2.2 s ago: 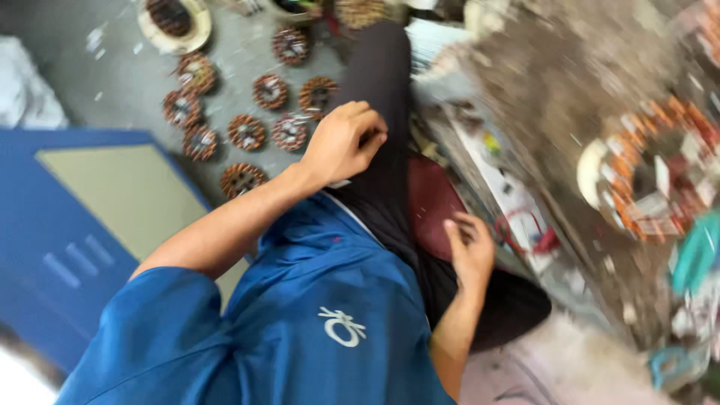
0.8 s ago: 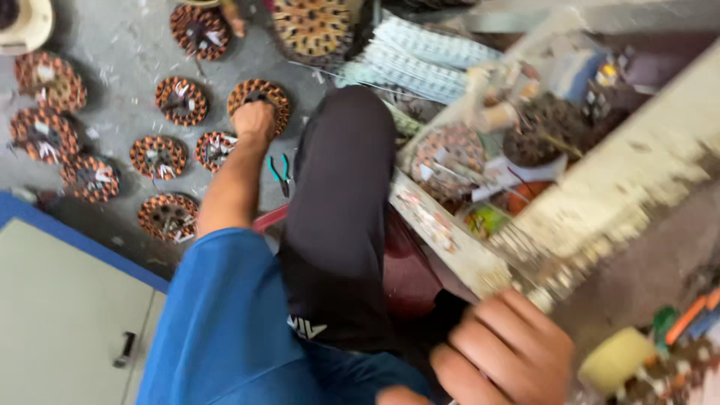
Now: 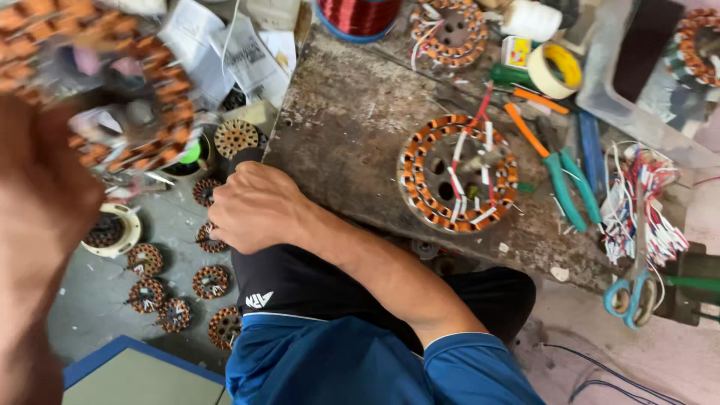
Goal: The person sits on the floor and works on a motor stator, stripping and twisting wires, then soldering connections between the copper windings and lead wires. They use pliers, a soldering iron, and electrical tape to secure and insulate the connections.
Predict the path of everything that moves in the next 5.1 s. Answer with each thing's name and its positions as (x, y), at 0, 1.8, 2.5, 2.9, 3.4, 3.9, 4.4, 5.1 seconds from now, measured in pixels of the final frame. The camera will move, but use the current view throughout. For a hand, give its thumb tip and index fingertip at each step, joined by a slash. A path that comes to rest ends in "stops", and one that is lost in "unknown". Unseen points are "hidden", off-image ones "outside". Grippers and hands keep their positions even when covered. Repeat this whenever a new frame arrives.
copper-wound stator with shaft: (226, 327) (226, 327) (198, 307) (218, 317) (178, 207) (404, 213) outside outside

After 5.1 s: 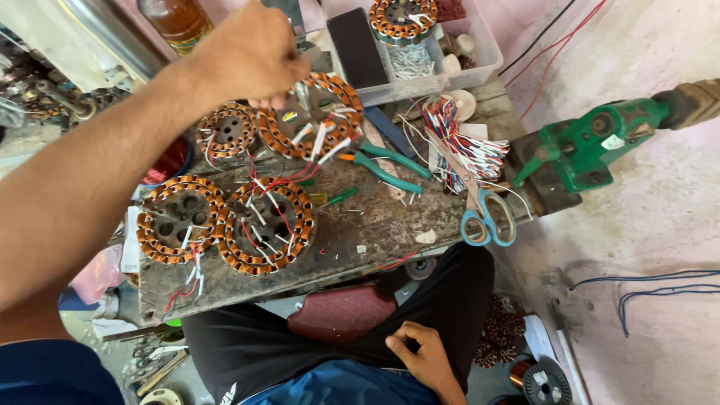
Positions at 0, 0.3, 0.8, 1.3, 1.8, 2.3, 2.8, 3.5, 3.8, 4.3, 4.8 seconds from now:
copper-wound stator with sleeved leads: (266, 225) (266, 225) (266, 225) (266, 225) (266, 225) (266, 225) (266, 225) (265, 227) (268, 227) (271, 227) (285, 233)
copper-wound stator with shaft: (309, 116) (268, 79) (271, 84) (270, 127) stops
red-handled soldering tool: hidden hidden hidden hidden hidden hidden hidden hidden hidden (419, 292) (435, 344)
left hand: (301, 62)/(278, 91) (260, 34)/(243, 59) (252, 48)/(238, 70) (246, 120)/(231, 117) (197, 295)/(187, 294) (232, 251)/(212, 227) (340, 365)/(336, 355) (240, 208)/(236, 195) (243, 204)/(235, 196) (241, 204)/(229, 198) (245, 220)/(235, 211)
right hand: (388, 340)/(396, 345) (385, 339)/(392, 343) (390, 336)/(396, 341) (392, 343)/(397, 347) (353, 323)/(359, 322) (342, 343)/(345, 335) (424, 257)/(430, 247) (420, 232)/(427, 221) (420, 243)/(424, 234) (408, 309)/(419, 301) (434, 383)/(433, 360)

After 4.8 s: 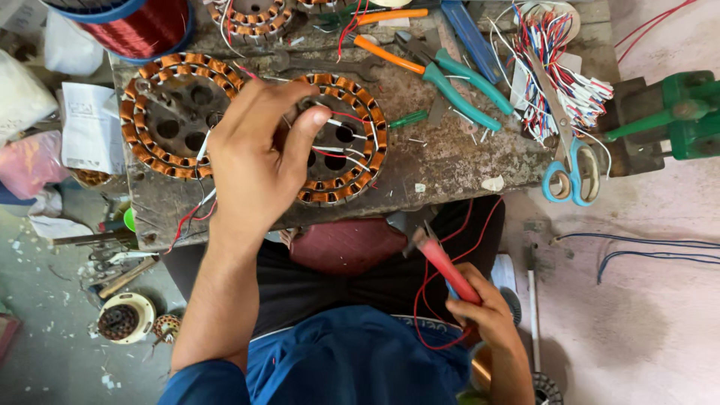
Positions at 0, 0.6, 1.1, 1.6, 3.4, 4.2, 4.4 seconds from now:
copper-wound stator with sleeved leads: (332, 139) (330, 140) (330, 140) (330, 140) (330, 140) (310, 146) (309, 147)
red-handled soldering tool: (446, 268) (456, 254) (434, 252) (520, 175) (230, 210) stops
blue and red long-nose pliers: hidden (416, 247) (387, 268) (307, 260) (195, 209) (216, 193) (215, 192)
left hand: (315, 115)/(301, 100) (416, 325)/(386, 286) (399, 333)/(392, 292) (326, 313)/(338, 269) (185, 262)/(232, 271) (219, 233)/(219, 262) (224, 229)/(218, 259)
right hand: (450, 304)/(448, 283) (432, 305)/(415, 286) (408, 294)/(396, 252) (479, 209)/(483, 199) (229, 52)/(214, 26) (250, 147)/(244, 141) (244, 140)/(238, 135)

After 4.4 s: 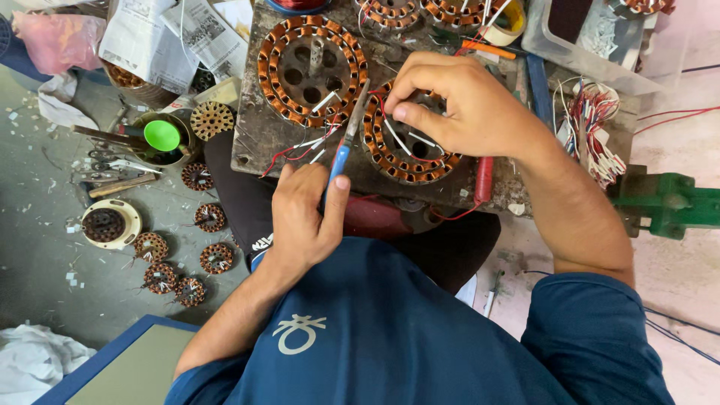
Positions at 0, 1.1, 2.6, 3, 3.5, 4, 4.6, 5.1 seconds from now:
red-handled soldering tool: (484, 175) (484, 175) (510, 185) (503, 183) (502, 185) (502, 185) (501, 185) (525, 190)
blue and red long-nose pliers: (345, 144) (348, 142) (348, 119) stops
left hand: (344, 177)/(325, 200) (350, 172)/(331, 197) (352, 146)/(328, 181) stops
right hand: (398, 112)/(394, 106) (397, 113)/(391, 107) (493, 220)/(503, 200) (484, 217)/(499, 194) (483, 218)/(497, 195) (483, 218)/(497, 195) (484, 220)/(498, 198) (500, 224)/(524, 206)

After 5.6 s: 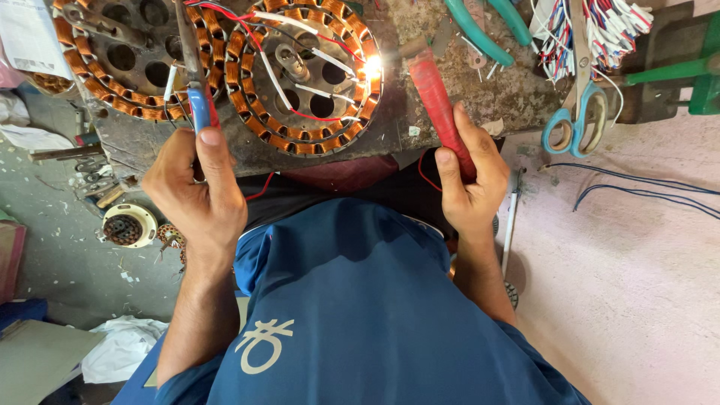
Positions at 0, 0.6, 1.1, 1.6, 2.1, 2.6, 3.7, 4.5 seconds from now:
red-handled soldering tool: (439, 108) (462, 100) (440, 103) (439, 104) (487, 86) (454, 64) (426, 61) (426, 58)
blue and red long-nose pliers: (197, 85) (196, 85) (197, 86) (198, 86) (198, 88) (212, 89) stops
left hand: (210, 127)/(217, 175) (209, 126)/(218, 172) (208, 127)/(217, 175) (208, 127)/(217, 175) (209, 129)/(213, 176) (222, 129)/(216, 166) stops
right hand: (441, 149)/(462, 111) (458, 143)/(487, 105) (441, 145)/(464, 109) (441, 146)/(462, 110) (469, 140)/(508, 98) (468, 104)/(478, 56) (458, 83)/(441, 42) (459, 82)/(445, 38)

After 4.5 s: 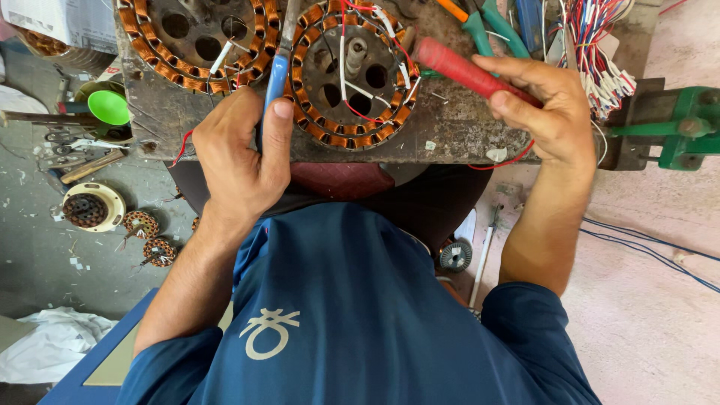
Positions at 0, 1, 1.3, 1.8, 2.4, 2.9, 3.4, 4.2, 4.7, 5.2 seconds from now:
red-handled soldering tool: (468, 74) (468, 74) (475, 61) (467, 73) (479, 56) (476, 154) (439, 147) stops
left hand: (284, 101)/(262, 133) (282, 99)/(261, 134) (281, 100)/(258, 134) (281, 100)/(259, 134) (280, 100)/(258, 134) (281, 85)/(258, 122) stops
right hand: (495, 100)/(487, 60) (496, 102)/(487, 62) (501, 93)/(494, 52) (493, 102)/(488, 62) (507, 85)/(508, 44) (475, 189)/(504, 156) (438, 177)/(458, 152) (441, 179)/(460, 155) (437, 177)/(455, 153) (436, 178)/(453, 151)

